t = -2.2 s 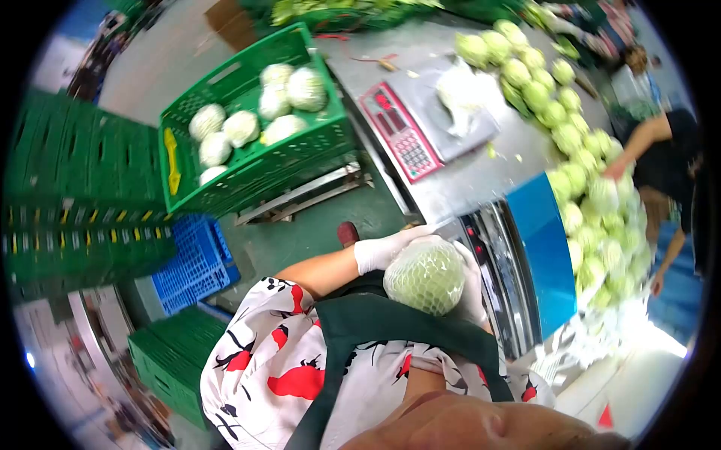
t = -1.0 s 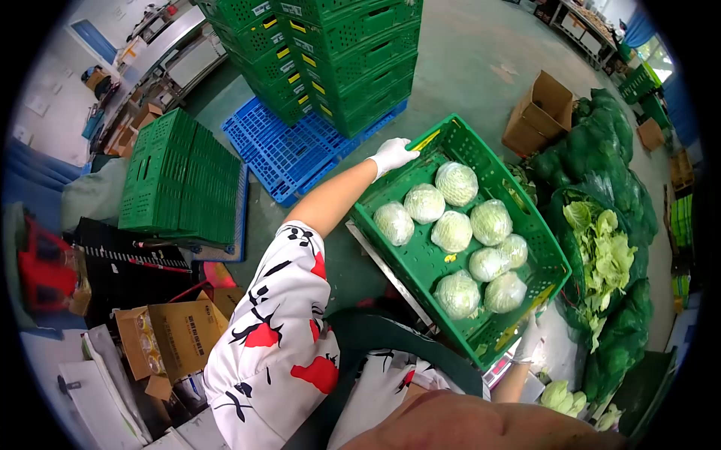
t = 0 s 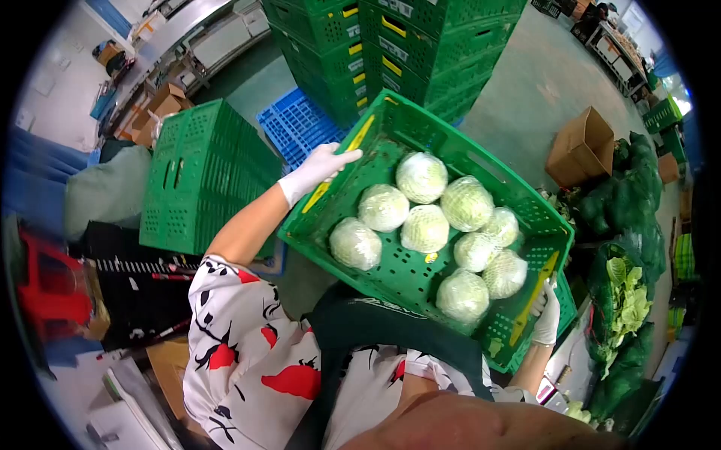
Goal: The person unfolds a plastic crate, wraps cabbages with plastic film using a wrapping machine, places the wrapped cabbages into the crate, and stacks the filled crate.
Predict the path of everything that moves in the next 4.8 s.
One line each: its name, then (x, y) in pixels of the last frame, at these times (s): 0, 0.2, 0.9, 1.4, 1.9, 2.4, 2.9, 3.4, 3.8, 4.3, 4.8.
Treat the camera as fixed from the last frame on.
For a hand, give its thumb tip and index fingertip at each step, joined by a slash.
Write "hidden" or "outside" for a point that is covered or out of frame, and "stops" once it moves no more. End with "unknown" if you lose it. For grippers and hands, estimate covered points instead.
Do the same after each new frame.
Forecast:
green plastic crate with yellow handles: (426, 231) (378, 190) (346, 142) (334, 154) (325, 148) (312, 141) (289, 116) stops
left hand: (359, 152)/(349, 158) (301, 132)/(293, 141) (289, 122)/(288, 125) (303, 132)/(301, 133) (300, 121)/(295, 118) (305, 191)/(309, 201) (285, 158)/(285, 158) (282, 157)/(284, 155) (281, 157)/(283, 155) (281, 155)/(283, 155) (242, 183)/(243, 181)
right hand: (547, 282)/(547, 294) (516, 236)/(518, 248) (426, 175)/(425, 181) (376, 197)/(377, 199) (366, 202)/(366, 204) (343, 178)/(342, 181) (311, 139)/(311, 140) (306, 134)/(308, 135) (305, 133)/(308, 133) (304, 132)/(305, 135) (255, 108)/(256, 112)

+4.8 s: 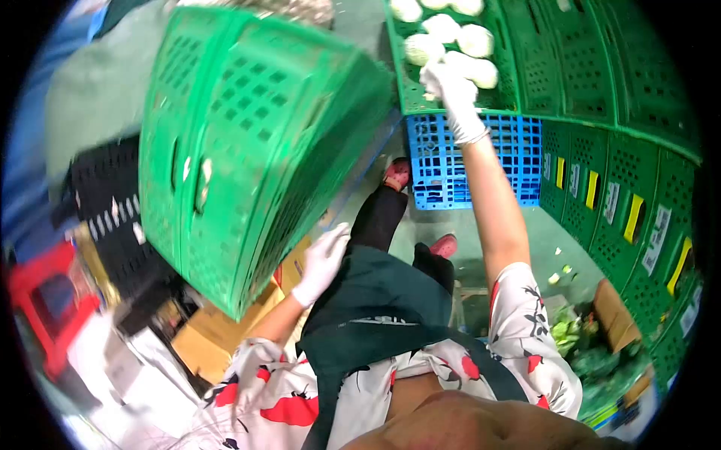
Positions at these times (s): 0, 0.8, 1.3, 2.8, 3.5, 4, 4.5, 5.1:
green folding plastic crate: (503, 384) (503, 384) (503, 384) (503, 384) (503, 384) (486, 389) (489, 406) (484, 393)
stack of folded green crates: (242, 152) (211, 181) (222, 205) (314, 166) stops
left hand: (344, 240)/(345, 227) (189, 286)/(190, 277) (209, 309)/(208, 296) (230, 129)/(227, 74) (458, 420)/(468, 418) (481, 408)/(493, 403) (518, 429)/(522, 431) (461, 411)/(468, 409)
right hand: (434, 61)/(427, 66) (261, 64)/(291, 32) (235, 69)/(263, 35) (426, 208)/(417, 213) (418, 396)/(414, 389) (417, 412)/(415, 406) (477, 420)/(483, 420) (477, 409)/(473, 408)

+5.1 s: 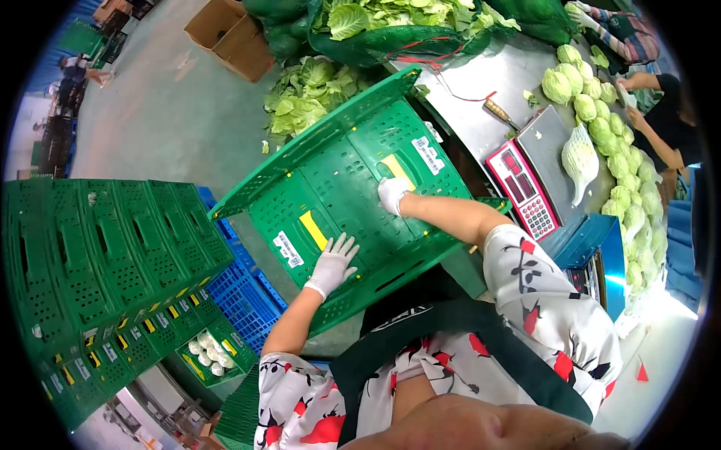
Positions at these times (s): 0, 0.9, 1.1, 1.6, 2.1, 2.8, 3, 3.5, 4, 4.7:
green folding plastic crate: (355, 202) (371, 200) (377, 200) (403, 202) stops
cabbage in white foam net: (580, 160) (580, 160) (580, 160) (578, 154) (575, 181) (611, 292) (612, 292) (612, 292) (617, 292) (564, 335)
left hand: (356, 266)/(356, 246) (280, 301)/(279, 295) (283, 303)/(280, 296) (490, 212)/(487, 180) (585, 189)/(581, 160) (614, 292)/(618, 269) (593, 273)/(607, 255) (594, 277)/(596, 271) (610, 303)/(629, 276) (574, 329)/(556, 327)
right hand: (375, 199)/(386, 195) (477, 146)/(486, 144) (483, 145)/(490, 143) (593, 134)/(593, 132) (600, 184)/(588, 174) (625, 300)/(618, 298) (609, 332)/(612, 338) (600, 343)/(599, 339) (610, 309)/(627, 289) (577, 342)/(563, 338)

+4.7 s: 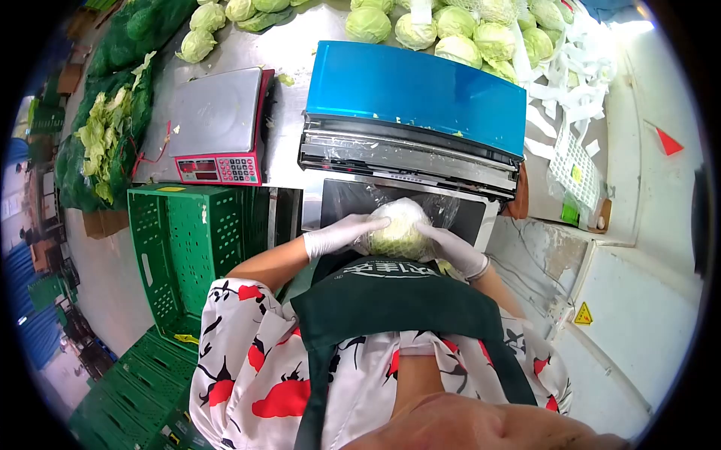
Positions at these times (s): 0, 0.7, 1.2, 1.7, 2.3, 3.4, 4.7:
cabbage in white foam net: (398, 228) (390, 251) (360, 265) (169, 246) hidden (196, 254) (196, 254)
cabbage in white foam net: outside outside outside outside outside (439, 87) (426, 178)
left hand: (387, 219)/(387, 225) (371, 254)/(369, 258) (350, 225)/(381, 224) (145, 253)/(158, 236) outside (369, 101)/(348, 65) (423, 171)/(406, 151)
right hand: (420, 226)/(405, 231) (410, 253)/(406, 255) (382, 221)/(382, 209) (450, 40)/(446, 42) outside (487, 129)/(516, 111) (447, 192)/(441, 160)

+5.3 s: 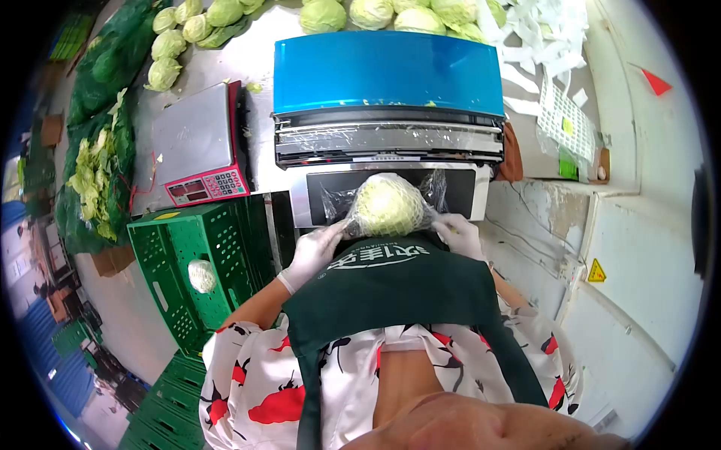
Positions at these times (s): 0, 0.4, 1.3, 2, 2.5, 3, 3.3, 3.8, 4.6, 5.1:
cabbage in white foam net: (388, 206) (382, 227) (202, 220) (197, 227) stops
cabbage in white foam net: hidden (376, 14) (353, 18) outside (399, 69) (391, 63) (391, 63) (391, 107) (377, 208) (384, 240)
left hand: (342, 234)/(344, 212) (349, 243)/(351, 246) (174, 224)/(183, 197) (176, 129)/(174, 119) (393, 90)/(356, 49) (317, 141)/(320, 124) (288, 108)/(249, 49) (373, 118)/(359, 94) (321, 216)/(326, 203) (362, 240)/(367, 227)
right hand: (436, 221)/(433, 217) (411, 235)/(411, 237) (357, 16)/(372, 17) outside (426, 50)/(425, 65) (463, 137)/(458, 129) (519, 139)/(505, 97) (408, 111)/(407, 96) (441, 208)/(433, 215) (379, 236)/(369, 233)

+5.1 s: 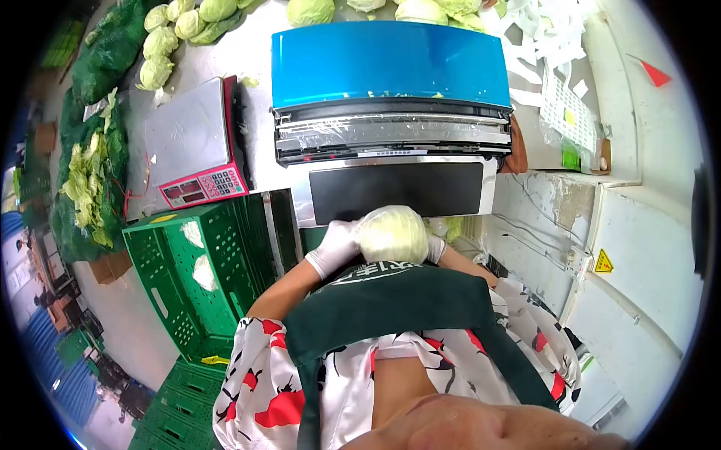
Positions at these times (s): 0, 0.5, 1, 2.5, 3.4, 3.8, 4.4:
cabbage in white foam net: (392, 236) (299, 212) (183, 292) (229, 340) hidden hidden hidden
cabbage in white foam net: hidden hidden outside (399, 66) (403, 134) (393, 203) (380, 229)
left hand: (369, 237)/(373, 223) (266, 196)/(293, 183) (155, 268)/(152, 277) (319, 132)/(300, 101) (396, 133)/(377, 109) (374, 191)/(381, 198) (357, 241)/(356, 247)
right hand: (387, 233)/(375, 230) (410, 82)/(407, 75) outside (464, 123)/(468, 112) (427, 131)/(418, 107) (418, 188)/(405, 199) (414, 233)/(413, 238)

